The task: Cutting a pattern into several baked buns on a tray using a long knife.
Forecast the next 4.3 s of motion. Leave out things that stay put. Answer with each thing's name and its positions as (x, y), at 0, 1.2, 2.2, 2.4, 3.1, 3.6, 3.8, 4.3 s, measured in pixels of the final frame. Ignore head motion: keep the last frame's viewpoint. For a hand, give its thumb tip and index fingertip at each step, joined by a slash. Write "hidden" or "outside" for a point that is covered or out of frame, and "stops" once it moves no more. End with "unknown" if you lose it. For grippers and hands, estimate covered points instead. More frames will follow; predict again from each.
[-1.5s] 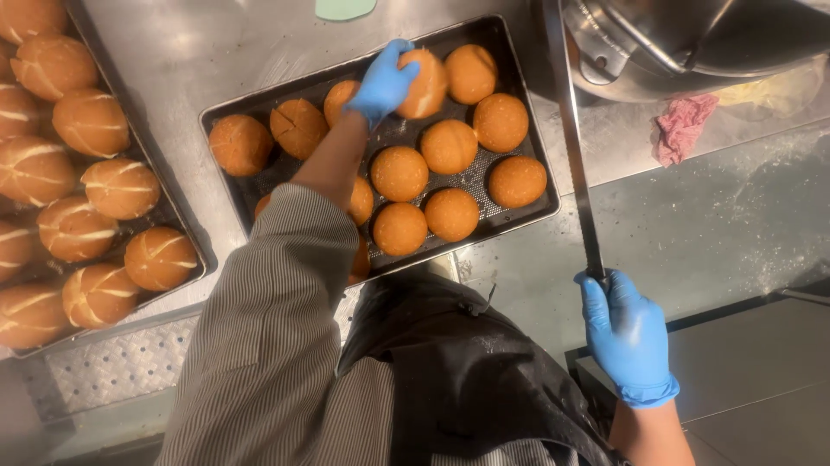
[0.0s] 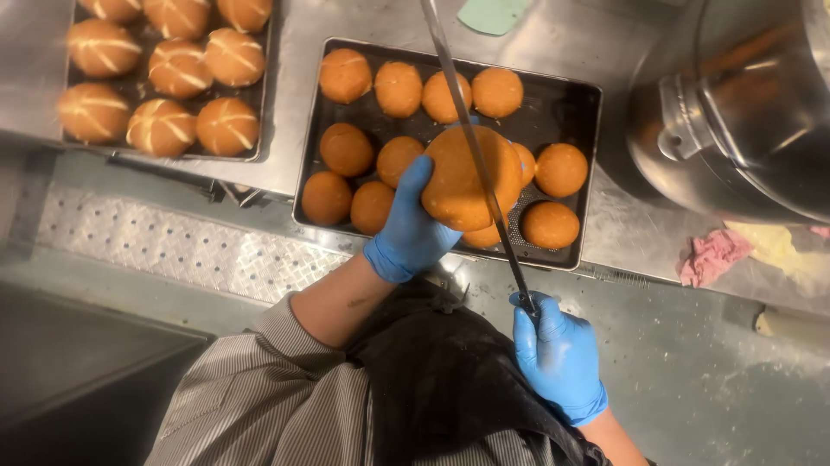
long serrated knife: (482, 175) (461, 157) (462, 175) (452, 191) (425, 197) (486, 187) (473, 182) (486, 163)
round baked bun: (469, 177) (457, 198) (458, 223) (443, 207) (444, 224) (436, 206) (450, 216) (490, 212)
left hand: (422, 156)/(479, 144) (432, 232)/(453, 187) (413, 207)/(468, 175) (392, 196)/(465, 163) (392, 185)/(462, 160) (394, 188)/(438, 136) (414, 212)/(452, 158) (442, 197)/(488, 179)
right hand: (519, 313)/(519, 297) (508, 306)/(500, 302) (502, 310)/(511, 308) (510, 333)/(517, 330) (520, 313)/(537, 303) (514, 330)/(510, 319) (505, 328)/(507, 317) (502, 303)/(511, 297)

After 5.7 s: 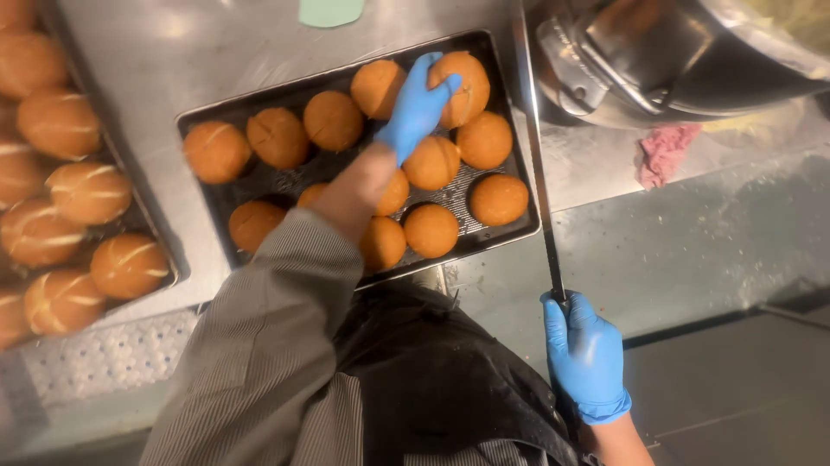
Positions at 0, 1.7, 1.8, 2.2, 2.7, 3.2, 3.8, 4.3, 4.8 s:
long serrated knife: (539, 181) (467, 235) (465, 237) (437, 214) (407, 242) (351, 242) (372, 247) (375, 275) (427, 238)
round baked bun: (460, 88) (434, 104) stops
round baked bun: (255, 227) hidden (304, 273) (436, 286) (396, 309) (397, 321) (419, 315) (406, 282) (394, 316)
right hand: (548, 302)/(549, 297) (519, 360)/(523, 350) (521, 367)/(522, 354) (518, 379)/(512, 364) (503, 384)/(503, 373) (479, 385)/(484, 374) (508, 387)/(508, 383) (538, 353)/(555, 336) (510, 384)/(509, 368)

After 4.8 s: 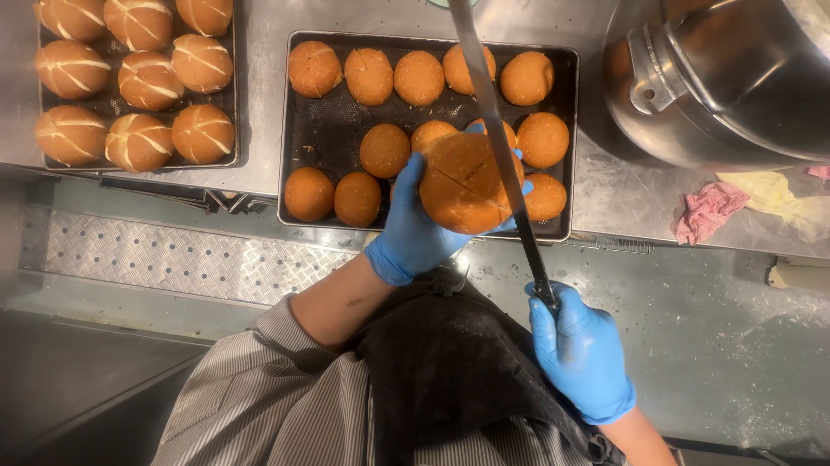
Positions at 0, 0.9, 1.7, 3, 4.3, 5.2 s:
long serrated knife: (503, 155) (477, 160) (460, 175) (474, 139) (422, 175) (529, 145)
round baked bun: (469, 183) (476, 169) (476, 185) (463, 161) (329, 111) (313, 123)
left hand: (417, 153)/(487, 132) (419, 158)/(492, 141) (388, 150)/(488, 145) (421, 145)/(477, 124) (313, 100)/(318, 97) (369, 123)/(383, 117)
right hand: (533, 306)/(536, 291) (524, 305)/(532, 299) (540, 298)/(557, 286) (518, 297)/(519, 290) (488, 249)/(505, 245) (559, 274)/(566, 272)

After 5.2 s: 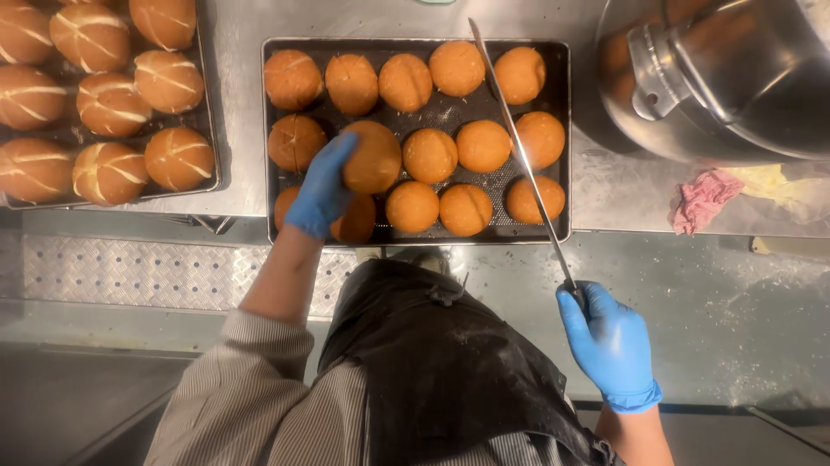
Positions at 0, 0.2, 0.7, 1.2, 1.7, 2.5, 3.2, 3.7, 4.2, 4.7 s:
long serrated knife: (525, 162) (508, 169) (472, 181) (475, 182) (482, 163) (494, 241) (460, 199) (472, 172) (460, 170) (509, 185)
round baked bun: (371, 157) (381, 148) (457, 196) (469, 207) (504, 229) (458, 221) (448, 228) (479, 242) (481, 239) (419, 227)
left hand: (355, 144)/(368, 133) (313, 142)/(379, 117) (397, 191)/(458, 131) (421, 202)/(467, 169) (457, 226)/(499, 183) (406, 178)/(473, 172) (400, 215)/(453, 169) (430, 215)/(477, 184) (405, 217)/(485, 191) (359, 178)/(428, 141)
right hand: (562, 295)/(569, 291) (541, 308)/(535, 292) (521, 325)/(523, 306) (515, 331)/(517, 320) (511, 311)/(519, 304) (540, 330)/(549, 319) (517, 343)/(520, 336) (510, 324)/(518, 320) (519, 312)/(531, 306) (544, 340)/(539, 326)

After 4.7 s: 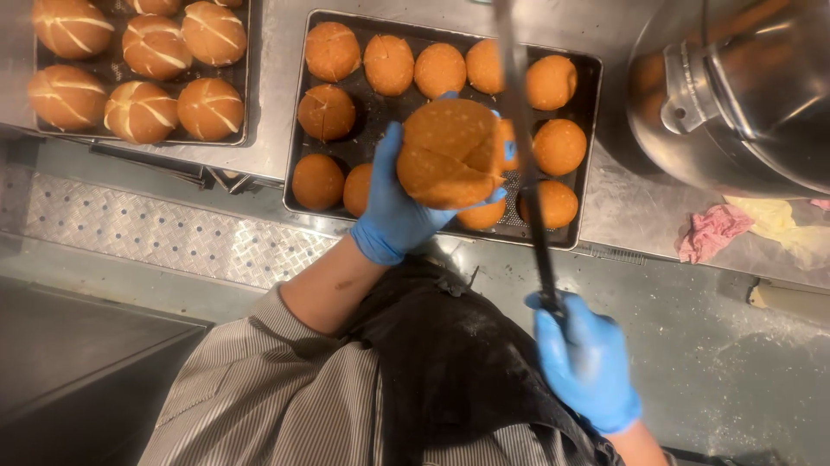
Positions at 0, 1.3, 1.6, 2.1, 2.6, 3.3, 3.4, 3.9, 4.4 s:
long serrated knife: (527, 162) (483, 108) (488, 101) (513, 146) (574, 137) (511, 127) (483, 139) (485, 143) (467, 137)
round baked bun: (450, 154) (504, 178) (500, 159) (411, 124) (373, 119) stops
round baked bun: (448, 133) (448, 133) (448, 133) (448, 133) (455, 136) (392, 105) (407, 121) (472, 175) (485, 177)
left hand: (390, 124)/(457, 104) (455, 151)/(510, 123) (470, 179)/(478, 127) (396, 124)/(394, 109) (455, 138)/(442, 107) (345, 92)/(428, 71) (365, 107)/(439, 84) (438, 166)/(482, 128) (441, 162)/(495, 143)
right hand: (542, 314)/(538, 301) (501, 274)/(506, 268) (508, 266)/(514, 265) (524, 268)/(522, 264) (556, 272)/(547, 270) (522, 283)/(516, 275) (510, 284)/(506, 272) (500, 285)/(503, 277) (498, 301)/(504, 296)

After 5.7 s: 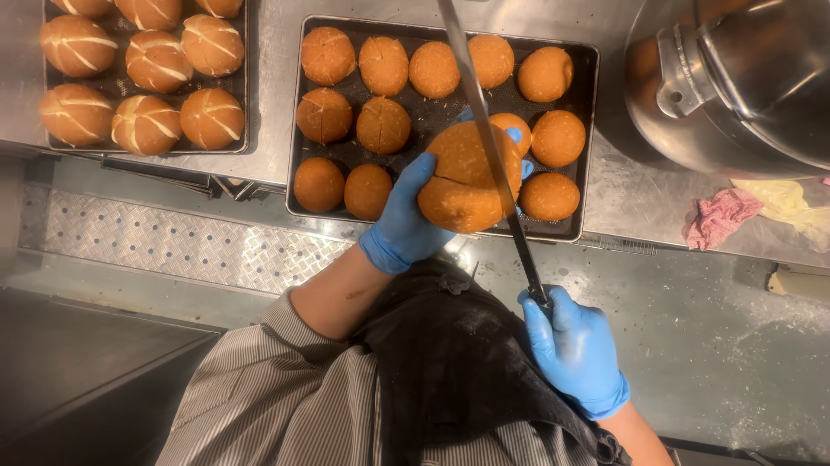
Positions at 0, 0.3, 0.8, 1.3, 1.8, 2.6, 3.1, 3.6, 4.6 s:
long serrated knife: (493, 155) (478, 153) (450, 172) (460, 148) (477, 183) (500, 155) (484, 133) (493, 138) (609, 187)
round baked bun: (468, 177) (470, 177) (452, 171) (481, 194) (450, 165) (495, 170) (484, 158) (502, 174) (434, 123)
left hand: (426, 155)/(480, 141) (423, 158)/(482, 122) (401, 155)/(478, 125) (429, 177)/(492, 143) (406, 134)/(476, 127) (438, 148)/(514, 123) (435, 138)/(496, 109) (473, 181)/(475, 128) (513, 134)/(507, 105)
right hand: (527, 306)/(529, 299) (512, 301)/(521, 299) (515, 314)/(523, 309) (518, 308)/(523, 308) (556, 304)/(570, 298) (518, 296)/(525, 294) (513, 302)/(521, 298) (513, 275)/(511, 280) (597, 300)/(605, 307)

